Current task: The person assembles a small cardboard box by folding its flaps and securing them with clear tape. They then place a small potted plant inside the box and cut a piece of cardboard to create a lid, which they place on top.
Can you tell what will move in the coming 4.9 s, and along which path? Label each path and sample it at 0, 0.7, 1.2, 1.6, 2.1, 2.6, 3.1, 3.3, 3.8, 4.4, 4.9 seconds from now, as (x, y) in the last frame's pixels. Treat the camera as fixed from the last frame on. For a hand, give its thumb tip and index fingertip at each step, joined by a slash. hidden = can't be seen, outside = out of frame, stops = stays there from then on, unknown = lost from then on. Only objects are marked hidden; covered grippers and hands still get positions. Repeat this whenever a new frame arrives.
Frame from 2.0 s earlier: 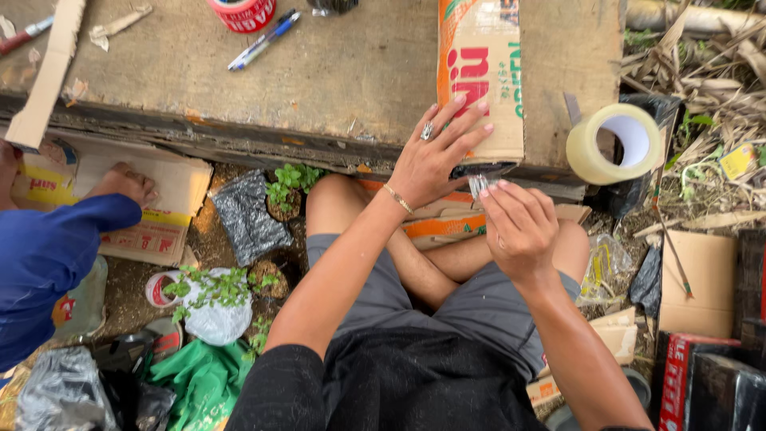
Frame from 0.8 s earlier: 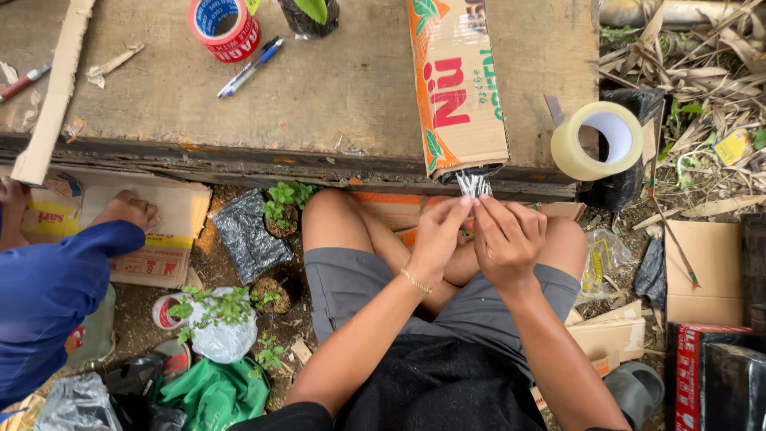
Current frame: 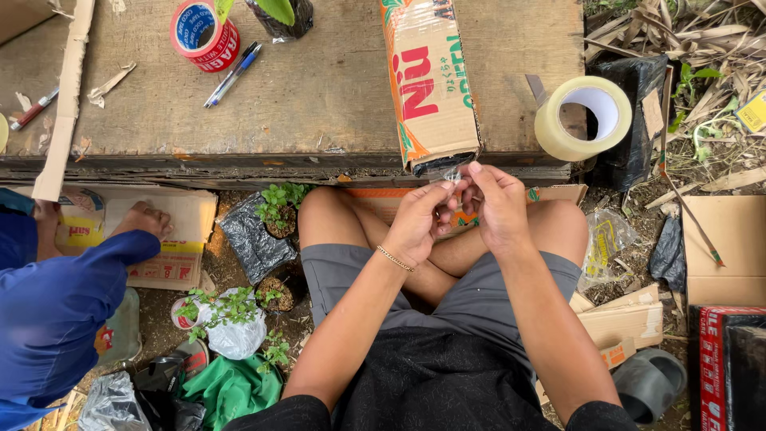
short strip of clear tape: (456, 176) (458, 178) (464, 165) (445, 182) (438, 182) (437, 178) (445, 173) (445, 158) (448, 140) (448, 147) (459, 159)
left hand: (446, 184)/(458, 190) (450, 186)/(462, 193) (434, 176)/(456, 170) (440, 196)/(460, 187) (425, 180)/(463, 197) (428, 205)/(420, 186) (447, 177)/(447, 128) (449, 176)/(442, 132) (451, 182)/(437, 125) (445, 169)/(438, 134) (443, 170)/(431, 125)
right hand: (475, 167)/(463, 173) (469, 164)/(470, 169) (469, 166)/(468, 170) (457, 208)/(453, 184) (448, 201)/(441, 172) (456, 188)/(444, 178) (453, 170)/(447, 168) (459, 159)/(452, 152) (452, 128)/(450, 137) (459, 128)/(459, 136) (479, 159)/(466, 157)

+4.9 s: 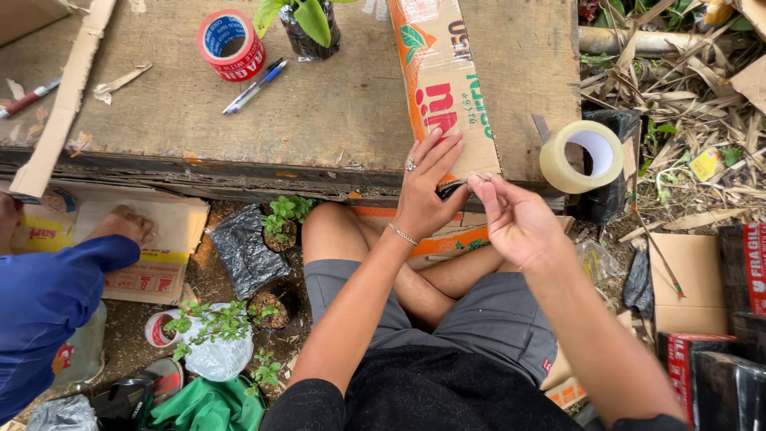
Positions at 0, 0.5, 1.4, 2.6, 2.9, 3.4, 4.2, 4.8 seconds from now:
long green tea cardboard box: (440, 89) (434, 75) (437, 76) (472, 80) (464, 81) (462, 100) (497, 111) (488, 88)
left hand: (467, 185)/(463, 142) (470, 185)/(464, 149) (469, 178)/(447, 126) (462, 159)/(432, 106) (486, 165)/(427, 112) (448, 129)/(431, 112) (494, 156)/(442, 141) (418, 100)/(429, 99)
right hand: (498, 178)/(486, 175) (553, 166)/(499, 165) (573, 143)/(507, 148) (497, 146)/(498, 138) (504, 142)/(498, 133) (518, 162)/(501, 162) (540, 190)/(515, 181) (472, 130)/(518, 106)

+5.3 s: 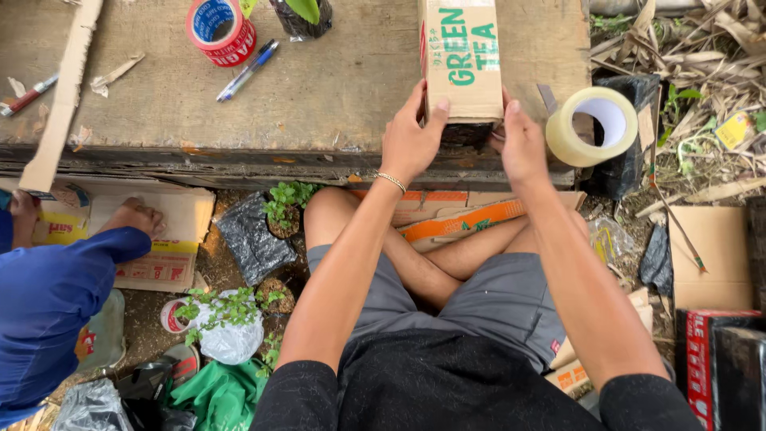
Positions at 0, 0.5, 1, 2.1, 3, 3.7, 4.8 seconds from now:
left hand: (439, 94)/(424, 77) (411, 147)/(415, 137) (446, 155)/(450, 152) (450, 158)/(454, 153) (455, 153)/(454, 160) (451, 157)/(446, 168) (442, 176)/(445, 169)
right hand: (517, 98)/(496, 90) (501, 155)/(499, 147) (459, 153)/(456, 152) (465, 161)/(464, 156) (464, 162)/(463, 163) stops

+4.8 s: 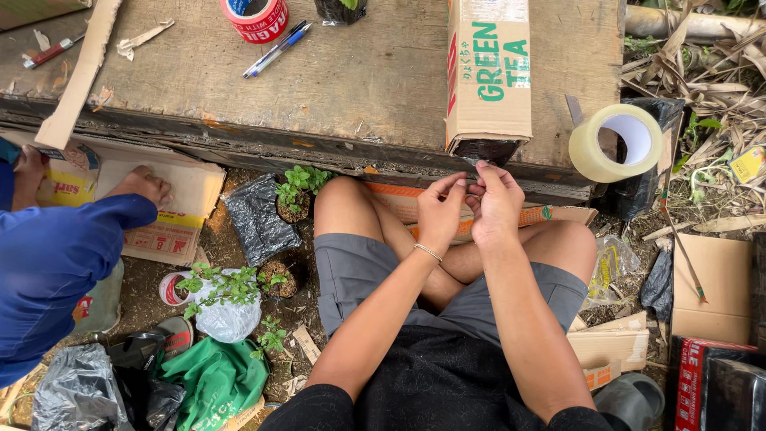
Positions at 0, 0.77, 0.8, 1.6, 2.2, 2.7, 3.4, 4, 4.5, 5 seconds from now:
left hand: (462, 180)/(466, 172) (459, 158)/(460, 163) (459, 159)/(459, 163) (439, 161)/(459, 159) (456, 157)/(459, 165) (460, 155)/(460, 163) (439, 153)/(473, 166) (405, 122)/(479, 159) (403, 120)/(476, 154) (473, 163)/(476, 171)
right hand: (483, 163)/(487, 170) (472, 166)/(470, 172) (472, 164)/(470, 171) (471, 160)/(475, 169) (473, 160)/(475, 167) (472, 168)/(474, 173) (470, 159)/(475, 168) (474, 162)/(476, 168) (477, 167)/(478, 173) (480, 173)/(480, 183)

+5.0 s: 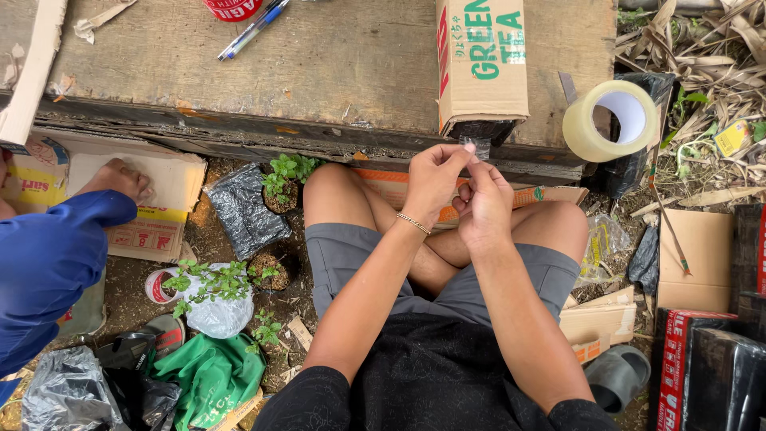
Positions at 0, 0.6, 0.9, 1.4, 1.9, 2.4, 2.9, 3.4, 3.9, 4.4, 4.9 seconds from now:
short strip of clear tape: (476, 147) (473, 148) (476, 152) (477, 150) (480, 151) (485, 150) (487, 153) (488, 149) (489, 149) (493, 145) (491, 152)
left hand: (468, 150)/(470, 158) (464, 149)/(465, 159) (431, 150)/(463, 163) (427, 91)/(495, 146) (428, 92)/(495, 135) (439, 106)/(505, 153) (437, 91)/(505, 142) (440, 95)/(508, 140) (441, 80)/(506, 136) (435, 87)/(501, 130) (486, 149)/(510, 160)
right hand: (475, 160)/(474, 171) (480, 150)/(477, 161) (481, 151)/(479, 159) (480, 158)/(480, 167) (486, 162)/(483, 167) (490, 161)/(488, 168) (492, 163)/(488, 167) (495, 166)/(491, 171) (494, 166)/(489, 169) (503, 158)/(496, 161) (497, 180)/(491, 177)

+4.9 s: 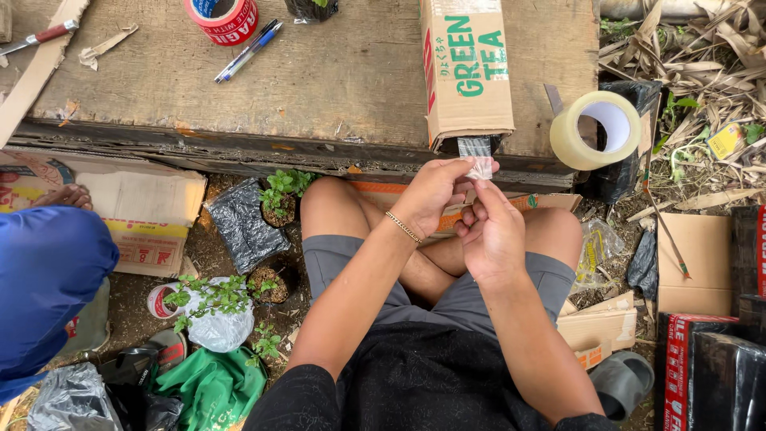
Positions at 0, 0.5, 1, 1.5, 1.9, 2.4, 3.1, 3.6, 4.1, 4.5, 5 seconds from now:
long green tea cardboard box: (467, 57) (467, 57) (467, 57) (467, 57) (463, 49) (457, 45) (470, 43) (485, 53) (490, 57) stops
short strip of clear tape: (476, 159) (468, 152) (464, 144) (475, 128) (478, 109) (470, 111) (482, 139) (479, 148) (483, 133) (482, 132) (470, 135)
left hand: (471, 157)/(496, 166) (438, 133)/(487, 160) (436, 135)/(484, 164) (459, 163)/(447, 100) (465, 153)/(466, 99) (468, 151)/(462, 103) (432, 140)/(456, 116) (442, 147)/(462, 119) (473, 161)/(471, 124) (467, 148)/(469, 124) (460, 136)/(461, 127)
right hand: (484, 186)/(478, 183) (469, 186)/(479, 146) (482, 166)/(467, 153) (489, 130)/(479, 123) (487, 105)/(478, 111) (484, 101)/(473, 111) (499, 145)/(484, 141) (493, 153)/(485, 147) (536, 137)/(490, 133) (564, 138)/(494, 134) (558, 150)/(496, 142)

